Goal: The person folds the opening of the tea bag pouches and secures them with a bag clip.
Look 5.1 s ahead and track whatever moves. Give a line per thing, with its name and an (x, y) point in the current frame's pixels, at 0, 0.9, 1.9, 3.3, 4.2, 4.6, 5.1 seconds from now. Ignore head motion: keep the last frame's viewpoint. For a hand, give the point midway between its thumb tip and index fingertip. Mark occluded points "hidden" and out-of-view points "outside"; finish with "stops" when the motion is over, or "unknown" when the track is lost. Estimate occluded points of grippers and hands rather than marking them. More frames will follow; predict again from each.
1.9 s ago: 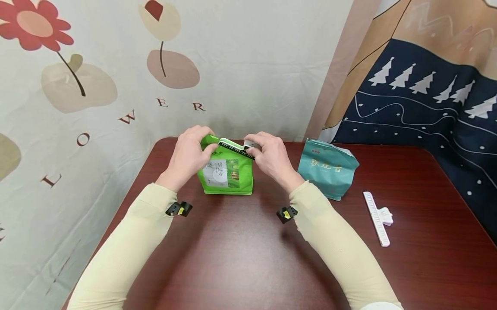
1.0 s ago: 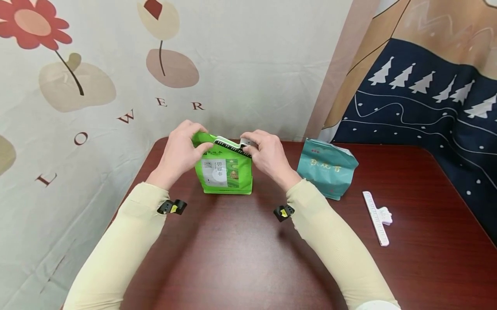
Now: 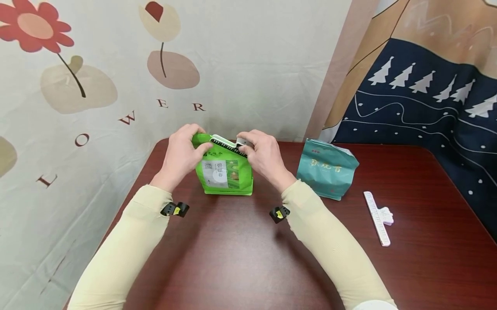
right hand: (231, 143) (230, 142) (227, 140) (225, 140) (229, 139) (235, 143) (249, 149)

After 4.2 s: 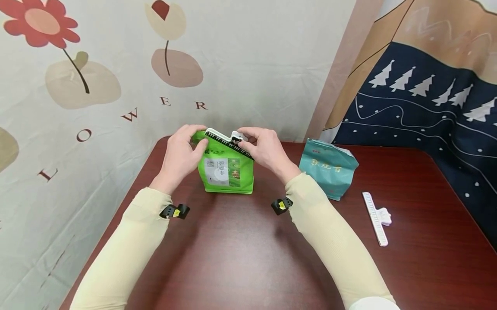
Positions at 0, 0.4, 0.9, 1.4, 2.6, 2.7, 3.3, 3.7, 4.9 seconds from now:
left hand: (199, 134) (197, 134) (197, 137) (216, 142) (259, 155) (263, 156) (283, 160) (296, 160) (319, 148)
right hand: (231, 138) (237, 141) (251, 148) (267, 157) (309, 163) (312, 163) (338, 161) (349, 159) (341, 166)

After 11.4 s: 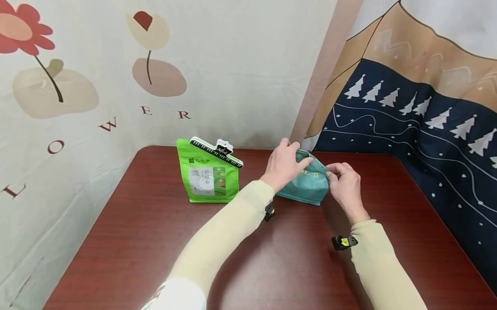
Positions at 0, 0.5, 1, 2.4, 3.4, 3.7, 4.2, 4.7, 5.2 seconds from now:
right hand: (322, 170) (323, 171) (327, 178) (351, 204) (358, 215) (358, 217) (357, 215) stops

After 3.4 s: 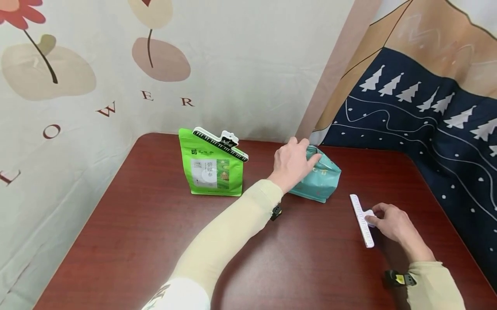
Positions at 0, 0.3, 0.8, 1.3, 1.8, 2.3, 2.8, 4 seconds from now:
pale lavender bag clip: (363, 220) (362, 220) (362, 220) (365, 219) (365, 218) (366, 219) (366, 219) (366, 207)
right hand: (366, 215) (366, 218) (365, 216) (364, 214) (364, 213) (364, 214) (364, 214) (364, 198)

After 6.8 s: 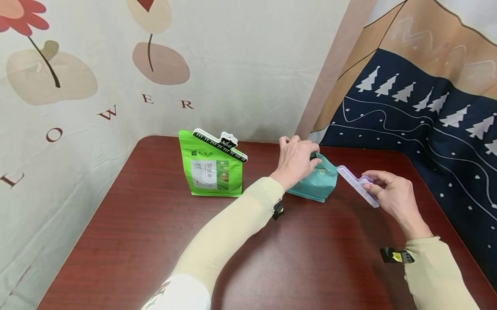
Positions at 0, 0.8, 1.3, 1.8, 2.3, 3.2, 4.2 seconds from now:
pale lavender bag clip: (359, 186) (356, 184) (353, 181) (351, 179) (349, 178) (346, 174) (340, 172)
right hand: (359, 179) (356, 177) (353, 175) (351, 174) (349, 171) (346, 169) (338, 166)

